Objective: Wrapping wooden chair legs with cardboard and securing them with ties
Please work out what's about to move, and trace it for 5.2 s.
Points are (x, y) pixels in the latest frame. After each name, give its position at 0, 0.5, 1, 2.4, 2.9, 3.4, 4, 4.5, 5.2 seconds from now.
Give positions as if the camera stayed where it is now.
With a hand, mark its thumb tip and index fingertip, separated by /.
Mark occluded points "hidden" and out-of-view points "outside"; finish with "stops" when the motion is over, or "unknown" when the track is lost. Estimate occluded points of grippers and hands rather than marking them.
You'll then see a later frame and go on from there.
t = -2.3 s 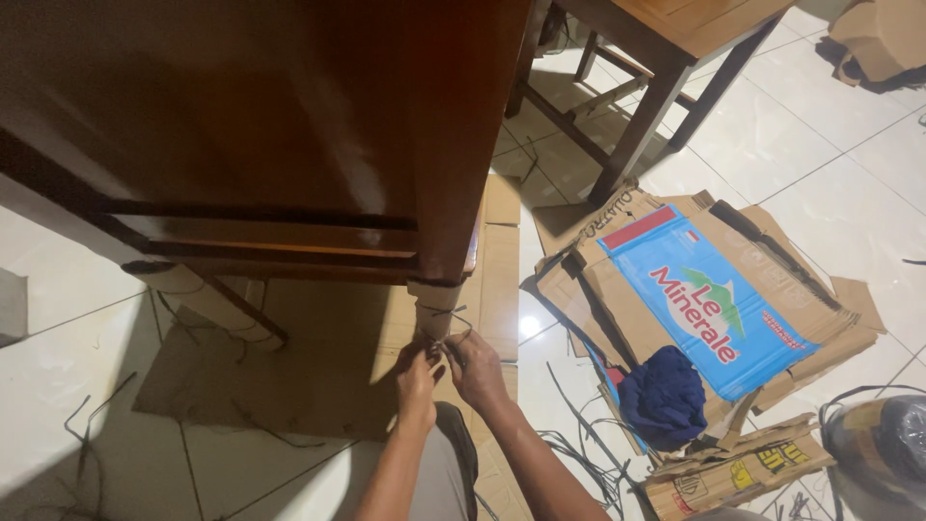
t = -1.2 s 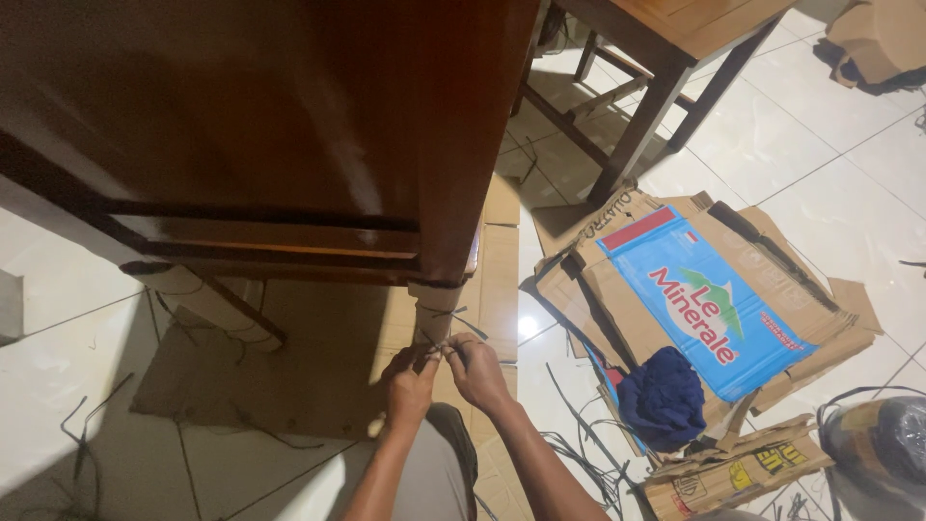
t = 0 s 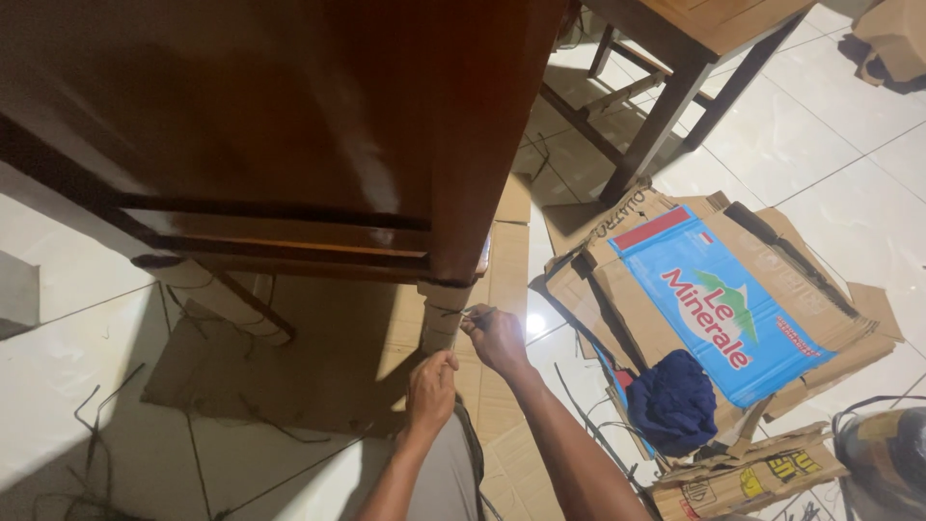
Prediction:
left hand: (445, 366)/(456, 369) (433, 359)/(442, 358) (441, 367)/(451, 356) (445, 346)/(445, 357) (448, 346)/(445, 351) (448, 352)/(446, 354) (446, 354)/(442, 357) (439, 356)/(436, 366) (459, 341)/(444, 343)
right hand: (464, 324)/(468, 322) (467, 340)/(466, 334) (460, 350)/(451, 344) (455, 345)/(452, 342) (455, 344)/(458, 342) (457, 349)/(452, 343) (459, 355)/(453, 350) (472, 343)/(472, 340) (474, 356)/(474, 355)

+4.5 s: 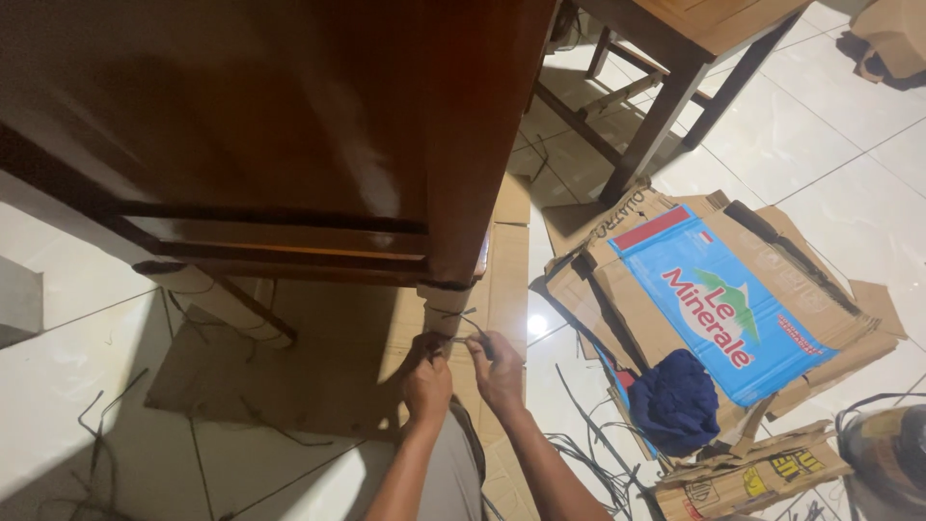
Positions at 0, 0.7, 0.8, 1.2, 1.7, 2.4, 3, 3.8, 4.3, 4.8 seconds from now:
black plastic tie string: (454, 339) (457, 336) (448, 335) (436, 326) stops
black plastic tie string: hidden hidden hidden hidden hidden (582, 456) (591, 478) (563, 455) (547, 448) (549, 439)
left hand: (438, 356)/(436, 367) (458, 342)/(444, 344) (461, 338)/(450, 349) (451, 343)/(446, 344) (470, 365)/(465, 369) (553, 481)/(542, 477) (552, 494)/(545, 490) (557, 474)/(560, 456) (534, 426)/(536, 439) (547, 433)/(545, 444)
right hand: (471, 343)/(471, 341) (473, 356)/(473, 356) (470, 360)/(470, 361) (477, 376)/(478, 378) (575, 411)/(574, 410) (613, 481)/(621, 459) (598, 495)/(603, 496) (569, 461)/(569, 459) (557, 472)/(556, 473) (552, 455)/(554, 443)

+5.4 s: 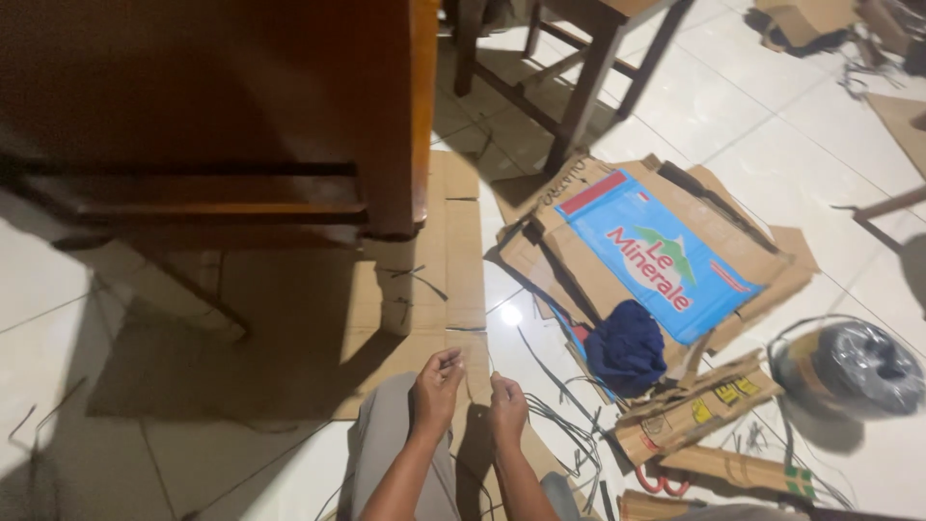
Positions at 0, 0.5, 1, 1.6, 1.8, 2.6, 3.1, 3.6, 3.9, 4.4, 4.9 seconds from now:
black plastic tie string: (479, 368) (438, 352) (417, 316) (401, 319) (399, 320) (398, 324) (407, 323) (403, 328) (406, 331) (399, 330) (397, 328)
left hand: (461, 369)/(459, 353) (415, 358)/(405, 342) (411, 304)/(383, 309) (401, 315)/(373, 296) (402, 318)/(383, 302) (366, 333)/(363, 338) (405, 336)/(409, 340) (403, 329)/(408, 326) (404, 335)/(405, 328) (400, 338)/(402, 337) (394, 331)/(397, 340)
right hand: (497, 378)/(491, 382) (467, 359)/(459, 354) (443, 310)/(438, 310) (408, 303)/(403, 298) (403, 307)/(399, 303) (409, 306)/(407, 306) (418, 320)/(419, 328) (409, 335)/(410, 343) (419, 323)/(419, 324) (400, 320)/(405, 322) (405, 332)/(398, 324)

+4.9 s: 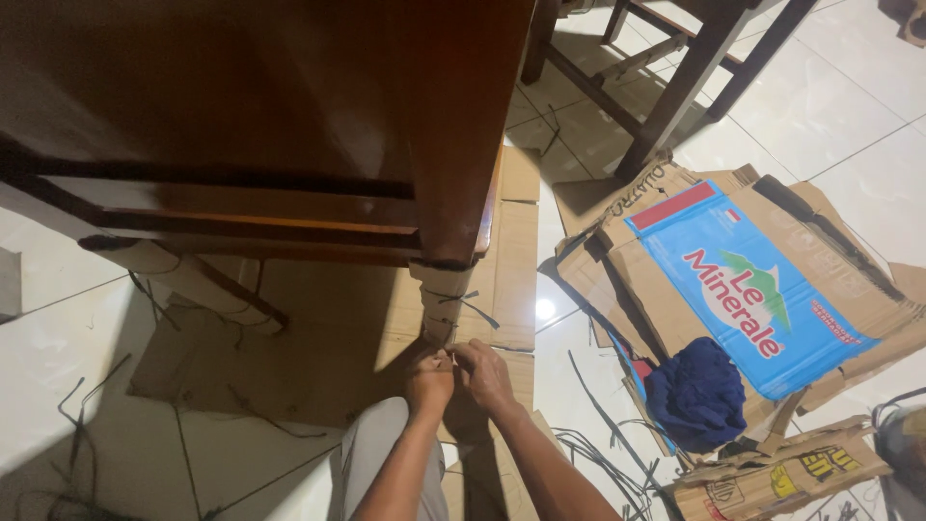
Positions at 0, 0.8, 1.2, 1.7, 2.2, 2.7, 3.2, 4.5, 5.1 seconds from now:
right hand: (457, 363)/(450, 353) (455, 354)/(455, 351) (457, 352)/(457, 348) (456, 357)/(453, 350) (458, 358)/(458, 349) (468, 345)/(472, 346) (467, 341)/(471, 343) (461, 357)/(451, 359) (460, 347)/(442, 353)

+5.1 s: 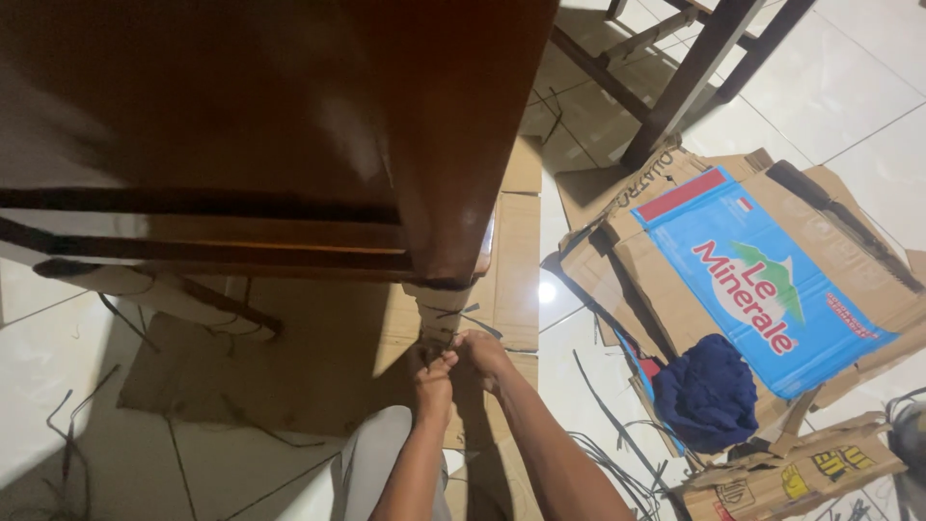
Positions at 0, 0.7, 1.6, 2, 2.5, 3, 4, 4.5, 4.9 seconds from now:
left hand: (438, 364)/(455, 353) (446, 342)/(443, 342) (450, 344)/(449, 345) stops
right hand: (455, 342)/(437, 348) (459, 345)/(453, 335) (458, 348)/(457, 345) (460, 346)/(455, 340) (460, 350)/(454, 339) (460, 342)/(463, 340) (460, 343)/(456, 340) (459, 349)/(456, 339) (466, 342)/(459, 346)

